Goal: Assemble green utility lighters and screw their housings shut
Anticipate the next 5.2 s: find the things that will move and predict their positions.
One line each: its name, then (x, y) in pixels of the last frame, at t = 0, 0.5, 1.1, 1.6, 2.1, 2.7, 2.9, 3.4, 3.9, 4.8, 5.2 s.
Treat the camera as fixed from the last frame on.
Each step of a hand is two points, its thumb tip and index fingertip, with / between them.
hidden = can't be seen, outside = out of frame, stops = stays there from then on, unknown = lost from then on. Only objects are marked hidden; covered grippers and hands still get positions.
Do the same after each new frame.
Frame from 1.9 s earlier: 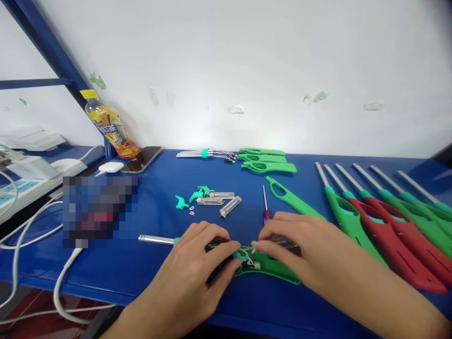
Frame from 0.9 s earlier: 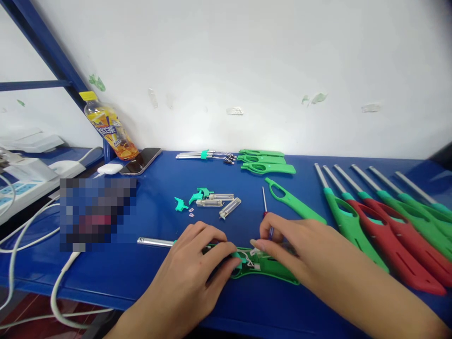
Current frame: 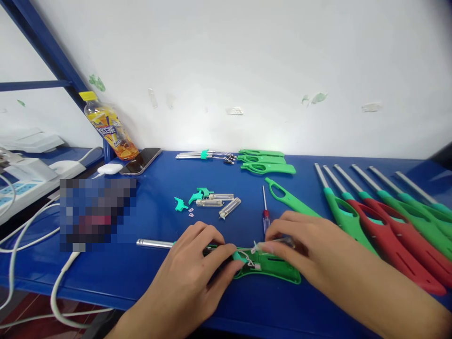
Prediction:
green utility lighter body with metal nozzle: (236, 261) (233, 258) (233, 256) stops
clear plastic gas tank: (276, 245) (272, 250) (270, 252) stops
green housing cover half: (294, 202) (294, 202) (294, 202) (294, 202) (294, 202) (302, 207) (298, 207) (298, 210) (298, 212) (298, 210) (301, 207)
left hand: (235, 255)/(243, 253) (238, 260)/(238, 251) (239, 259)/(243, 246) (236, 259)/(247, 253) (238, 260)/(247, 256) (233, 254)/(247, 253) (233, 256)/(248, 254) (235, 256)/(248, 229) (234, 257)/(245, 225) (233, 257)/(245, 229) (232, 256)/(245, 229)
right hand: (263, 242)/(266, 249) (267, 250)/(263, 256) (265, 249)/(267, 260) (270, 249)/(263, 260) (272, 249)/(267, 263) (301, 211)/(297, 198) (304, 212)/(291, 199) (300, 214)/(296, 204) (296, 214)/(301, 215) (302, 212)/(301, 213) (317, 213)/(302, 210)

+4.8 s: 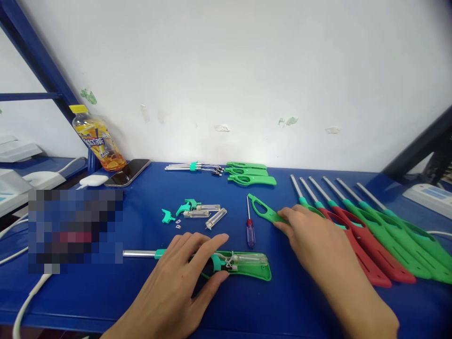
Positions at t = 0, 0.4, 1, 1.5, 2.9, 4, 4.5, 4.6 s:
green housing cover half: (279, 219) (281, 216) (278, 238) (249, 261) (232, 261) (235, 255) (250, 217) (245, 219)
left hand: (217, 267)/(228, 238) (216, 266)/(228, 239) (198, 247)/(207, 218) (201, 242)/(211, 249) (194, 241)/(206, 231) (203, 255)/(213, 228) (204, 261)/(220, 236) (204, 261)/(222, 238)
right hand: (282, 221)/(282, 222) (295, 222)/(282, 220) (286, 231)/(276, 233) (252, 246)/(249, 258) (251, 269)/(239, 255) (259, 265)/(249, 251) (257, 242)/(255, 236) (249, 245)/(247, 236)

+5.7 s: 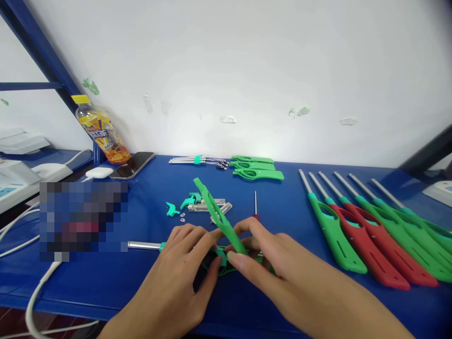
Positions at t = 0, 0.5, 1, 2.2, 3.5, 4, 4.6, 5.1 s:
left hand: (215, 252)/(231, 236) (215, 252)/(231, 236) (214, 253)/(230, 240) (215, 250)/(229, 242) (215, 252)/(227, 252) stops
right hand: (233, 253)/(232, 247) (234, 252)/(231, 245) (233, 254)/(232, 250) (240, 252)/(238, 247) (236, 253)/(234, 255) (239, 255)/(233, 254) (240, 250)/(235, 249) (240, 252)/(237, 258)

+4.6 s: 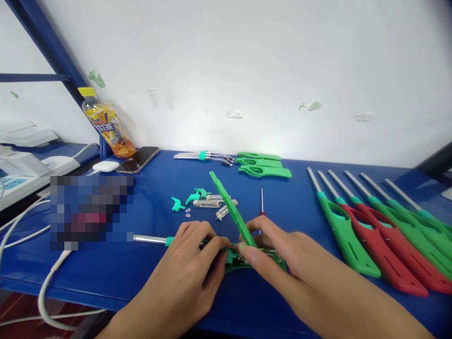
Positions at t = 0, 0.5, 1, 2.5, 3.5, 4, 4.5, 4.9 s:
green housing cover half: (238, 220) (238, 224) (254, 223) (242, 255) (243, 254) (244, 250) stops
left hand: (220, 249)/(232, 250) (221, 248)/(233, 249) (214, 247)/(226, 235) (210, 238)/(222, 235) (239, 265)/(230, 247) (235, 257)/(233, 243) (232, 255)/(240, 245) (224, 250)/(241, 247)
right hand: (248, 247)/(242, 246) (248, 249)/(243, 255) (269, 239)/(266, 224) (261, 263)/(261, 251) (261, 263)/(274, 263) (277, 281)/(267, 255) (268, 267)/(266, 258) (268, 261)/(270, 257)

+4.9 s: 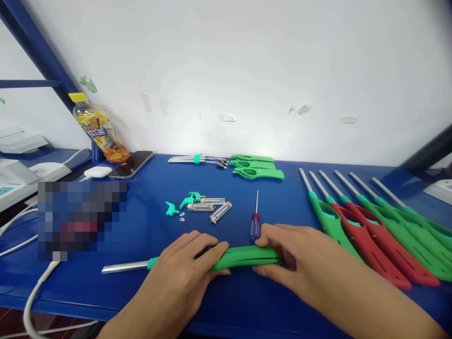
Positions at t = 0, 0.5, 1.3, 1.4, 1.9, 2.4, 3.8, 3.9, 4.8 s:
green utility lighter body with metal nozzle: (218, 259) (212, 254) (212, 254) (212, 254) (218, 254) (223, 253) (222, 254) (222, 254) (263, 251)
green housing cover half: (235, 253) (230, 245) (230, 245) (230, 246) (237, 248) (240, 257) (239, 257) (239, 258) (280, 254)
left hand: (217, 254)/(235, 250) (217, 252)/(230, 242) (218, 253)/(230, 240) (218, 255)/(229, 238) (222, 259)/(233, 232) (218, 254)/(235, 238) (214, 252)/(230, 244) (214, 252)/(230, 243) (220, 251)/(223, 227)
right hand: (262, 263)/(263, 259) (256, 250)/(250, 245) (253, 246)/(250, 240) (251, 244)/(249, 238) (258, 257)/(250, 244) (249, 263)/(243, 254) (245, 266)/(244, 268) (250, 265)/(246, 264) (292, 253)/(277, 249)

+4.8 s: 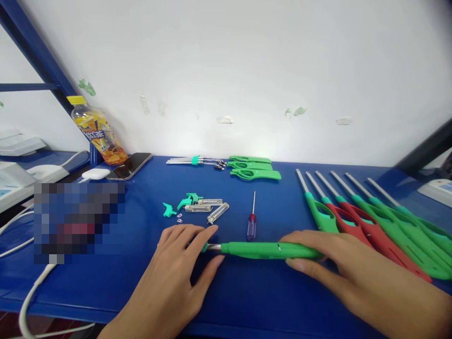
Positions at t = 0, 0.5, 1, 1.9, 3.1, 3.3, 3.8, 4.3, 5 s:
green utility lighter body with metal nozzle: (258, 250) (254, 251) (249, 246) (244, 248) (214, 255) (214, 253) (210, 263) (212, 267) (207, 266)
green housing cover half: (275, 253) (273, 250) (273, 244) (268, 243) (231, 248) (231, 245) (228, 256) (230, 263) (226, 261)
left hand: (216, 251)/(220, 227) (215, 247)/(221, 241) (210, 247)/(217, 239) (201, 258)/(219, 250) (215, 259)/(228, 232) (215, 257)/(227, 233) (211, 261)/(228, 252) (222, 265)/(228, 268) (218, 259)/(229, 250)
right hand: (288, 253)/(273, 249) (275, 236)/(268, 244) (277, 251)/(271, 239) (264, 238)/(268, 245) (246, 240)/(263, 257) (249, 226)/(253, 237) (248, 231)/(244, 232) (235, 276)/(234, 268) (247, 222)/(255, 240)

